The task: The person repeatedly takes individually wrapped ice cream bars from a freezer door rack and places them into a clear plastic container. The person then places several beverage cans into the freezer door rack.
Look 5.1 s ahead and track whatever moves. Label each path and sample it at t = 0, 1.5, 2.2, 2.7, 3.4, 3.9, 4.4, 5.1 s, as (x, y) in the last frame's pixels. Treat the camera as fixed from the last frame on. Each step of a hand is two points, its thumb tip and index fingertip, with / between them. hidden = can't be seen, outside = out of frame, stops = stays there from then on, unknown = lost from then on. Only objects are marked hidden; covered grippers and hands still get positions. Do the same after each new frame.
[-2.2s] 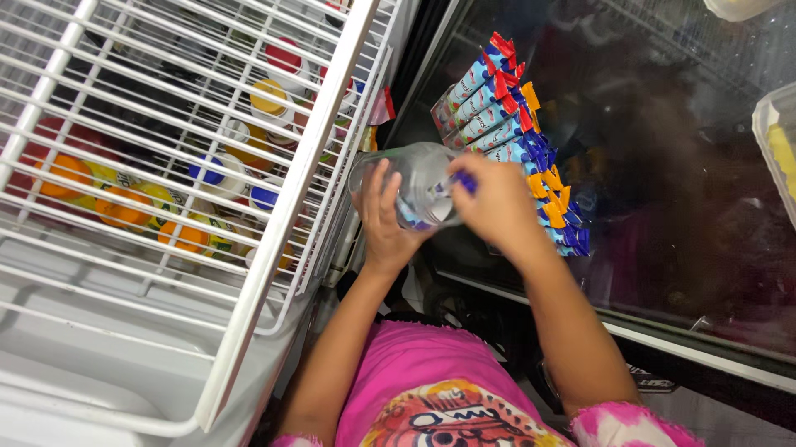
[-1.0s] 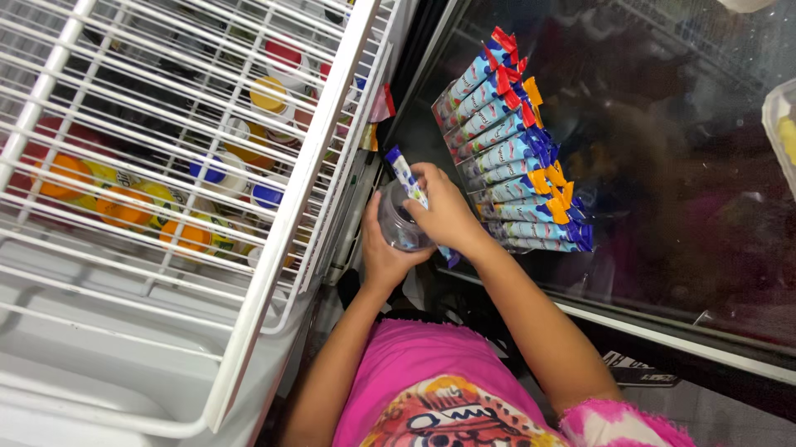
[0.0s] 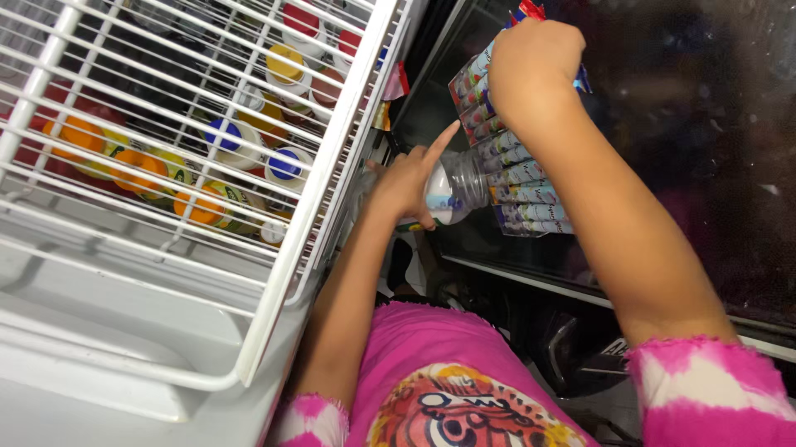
clear plastic jar: (435, 190) (434, 167) (421, 233) (435, 240) (433, 239) (435, 236) (436, 236) (430, 246)
blue-tipped yogurt stick: (547, 75) (462, 132) (505, 112) (508, 102) (505, 101) (504, 100) (500, 102) (491, 125)
left hand: (427, 231)/(455, 125) (485, 189)/(470, 179) (464, 166)/(485, 121) (471, 160)/(474, 113) (466, 163)/(466, 118) (471, 167)/(472, 120) (469, 164)/(469, 116) (482, 162)/(451, 125)
right hand: (519, 78)/(521, 64) (469, 163)/(488, 155) (546, 96)/(547, 96) (523, 81)/(534, 71) (542, 68)/(547, 64) (535, 77)/(538, 69) (525, 84)/(531, 73) (526, 92)/(534, 79)

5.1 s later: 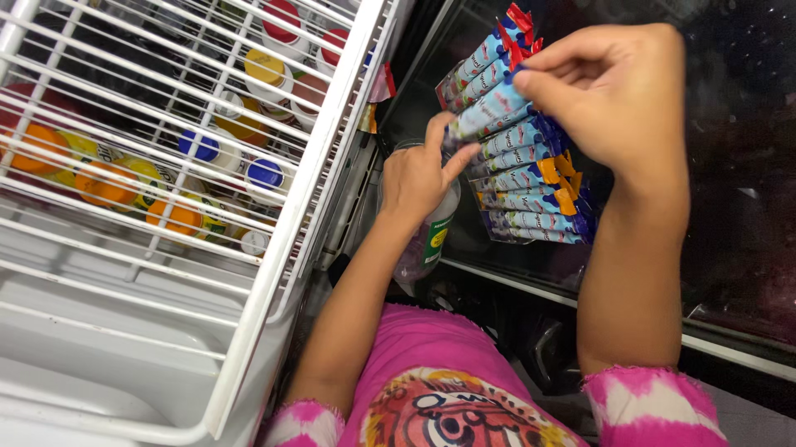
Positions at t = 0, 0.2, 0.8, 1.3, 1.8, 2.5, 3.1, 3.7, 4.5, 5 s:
clear plastic jar: (425, 236) (426, 235) (423, 234) (414, 195) (406, 199) (401, 184) (406, 189) (405, 195) (409, 224) (405, 207)
blue-tipped yogurt stick: (488, 112) (461, 113) (451, 120) (440, 237) (433, 257) (447, 244) (438, 216) (439, 257) (443, 202) (553, 100)
red-tipped yogurt stick: (507, 122) (507, 122) (499, 110) (497, 113) (522, 98) (483, 129) (504, 110) (480, 144) (413, 176) (408, 165)
red-tipped yogurt stick: hidden hidden hidden hidden (525, 102) (496, 140) (513, 122) (486, 149) hidden hidden
left hand: (477, 151)/(447, 115) (460, 141)/(437, 129) (453, 148)/(430, 135) (459, 213)/(441, 198) (454, 229)/(436, 211) (469, 214)/(449, 195) (456, 193)/(437, 179) (465, 229)/(448, 213) (460, 183)/(445, 176) (467, 177)/(449, 156)
right hand: (524, 74)/(532, 61) (538, 56)/(542, 58) (520, 99)/(534, 89) (533, 93)/(540, 92) (611, 107)/(606, 98) (557, 98)/(566, 90) (583, 76)/(594, 69) (562, 109)/(571, 95) (479, 209)/(456, 165) (598, 78)/(607, 62)

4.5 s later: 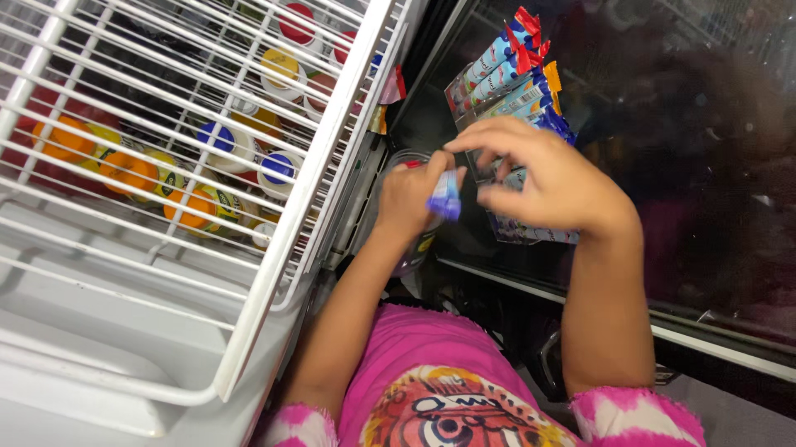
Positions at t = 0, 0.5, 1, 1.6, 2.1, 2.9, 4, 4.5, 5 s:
clear plastic jar: (410, 217) (407, 200) (414, 182) (419, 186) (410, 204) (404, 197) (408, 195) (426, 193) (425, 175)
blue-tipped yogurt stick: (445, 195) (555, 90) (502, 99) (505, 101) (520, 112) stops
blue-tipped yogurt stick: hidden hidden hidden hidden (415, 189) hidden (458, 179) (584, 98) (536, 118)
left hand: (461, 176)/(447, 169) (469, 170)/(450, 149) (465, 155)/(481, 119) (461, 161)/(473, 140) (448, 251)/(433, 223) (435, 235)/(400, 171) (432, 226)/(417, 151) (468, 217)/(493, 140) (473, 198)/(508, 127)
right hand: (480, 200)/(457, 156) (599, 68)/(609, 51) (525, 81)/(537, 78) (534, 76)/(552, 73) (436, 185)/(439, 163) (426, 220)/(414, 209) (479, 181)/(484, 165) (609, 76)/(633, 60) (557, 93)/(570, 84)

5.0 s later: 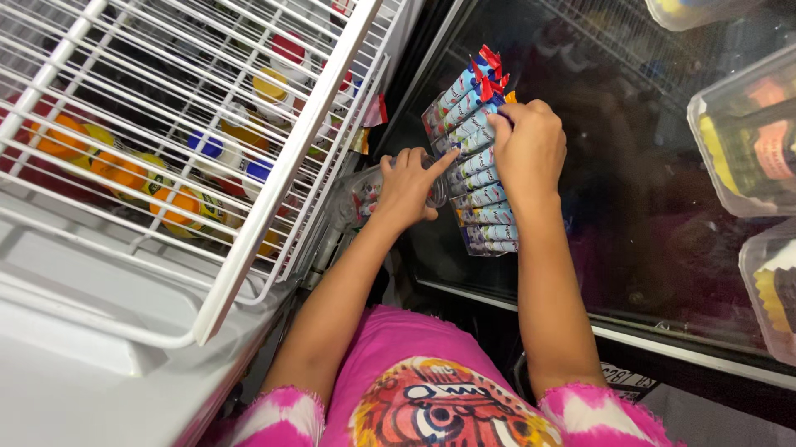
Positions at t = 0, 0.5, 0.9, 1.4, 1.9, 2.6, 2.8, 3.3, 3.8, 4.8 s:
clear plastic jar: (383, 196) (381, 197) (381, 197) (396, 213) (344, 224) (383, 219) (384, 213) (379, 202) (382, 201) (384, 205)
blue-tipped yogurt stick: (479, 140) (478, 143) (474, 146) (463, 147) (451, 147) hidden hidden hidden hidden hidden
red-tipped yogurt stick: hidden hidden hidden (403, 204) (426, 187) (469, 156) (491, 130) (487, 123) (483, 124) (474, 125)
left hand: (431, 217)/(456, 150) (431, 214)/(455, 146) (429, 214)/(452, 140) (412, 236)/(396, 180) (398, 257)/(407, 182) (414, 243)/(408, 165) (422, 232)/(426, 153) (434, 217)/(453, 144) stops
right hand: (492, 116)/(502, 109) (500, 118)/(513, 125) (495, 111)/(506, 114) (443, 164)/(448, 156) (381, 224)/(373, 199) (504, 141)/(519, 127) (529, 113)/(541, 104) (517, 101)/(523, 96) (511, 104)/(517, 94) (490, 108)/(499, 105)

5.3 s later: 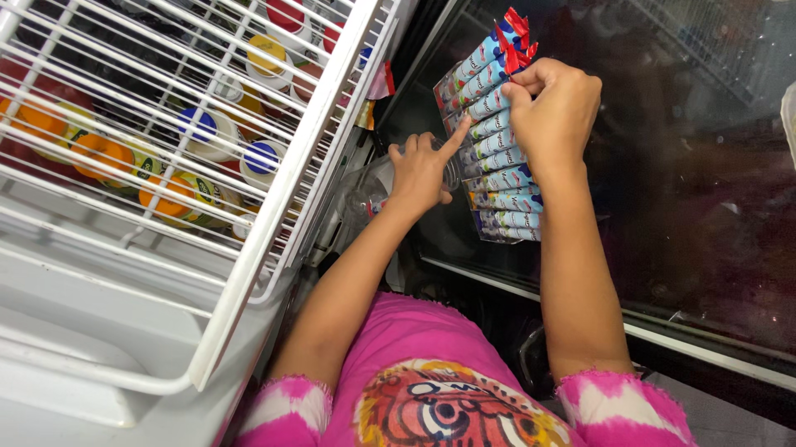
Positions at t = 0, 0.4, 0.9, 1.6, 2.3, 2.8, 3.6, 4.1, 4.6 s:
clear plastic jar: (388, 189) (401, 191) (372, 187) (381, 202) (379, 213) (380, 209) (391, 214) stops
red-tipped yogurt stick: hidden (440, 185) (436, 185) (429, 184) (506, 109) (500, 107) (494, 116) stops
left hand: (446, 200)/(469, 121) (443, 210)/(447, 126) (433, 228)/(431, 159) (426, 229)/(413, 142) (433, 228)/(438, 141) (451, 219)/(470, 126) (450, 222)/(472, 134) (448, 227)/(460, 132) (448, 226)/(457, 132)
right hand: (508, 85)/(516, 83) (512, 83)/(520, 87) (416, 198)/(411, 179) (432, 188)/(438, 171) (540, 77)/(549, 78) (533, 79)/(539, 76) (522, 92)/(531, 93) (518, 95)/(535, 93) (510, 104)/(528, 101)

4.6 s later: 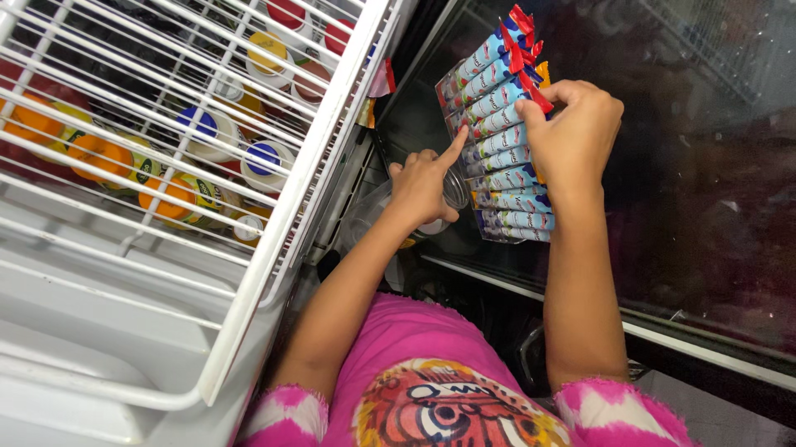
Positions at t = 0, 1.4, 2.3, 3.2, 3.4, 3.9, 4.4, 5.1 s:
clear plastic jar: (398, 209) (435, 179) (414, 173) (431, 199) (436, 200) (438, 177) (431, 223) (432, 191)
red-tipped yogurt stick: (493, 101) (493, 101) (493, 101) (493, 101) (493, 101) (491, 103) (519, 91) (452, 161)
red-tipped yogurt stick: (502, 118) (498, 108) (498, 108) (518, 121) (519, 124) (508, 116) (534, 106) (477, 168)
left hand: (454, 224)/(466, 129) (454, 208)/(454, 128) (455, 208)/(428, 197) (500, 128)/(493, 84) (511, 129)/(521, 68) (477, 186)/(462, 170) (464, 205)/(416, 205) (459, 241)/(415, 212)
right hand: (522, 103)/(541, 101) (591, 79)/(582, 76) (444, 165)/(442, 162) (537, 93)/(543, 97) (534, 96)/(538, 98) (507, 97)/(527, 91) (564, 72)/(568, 75) (482, 143)/(480, 140)

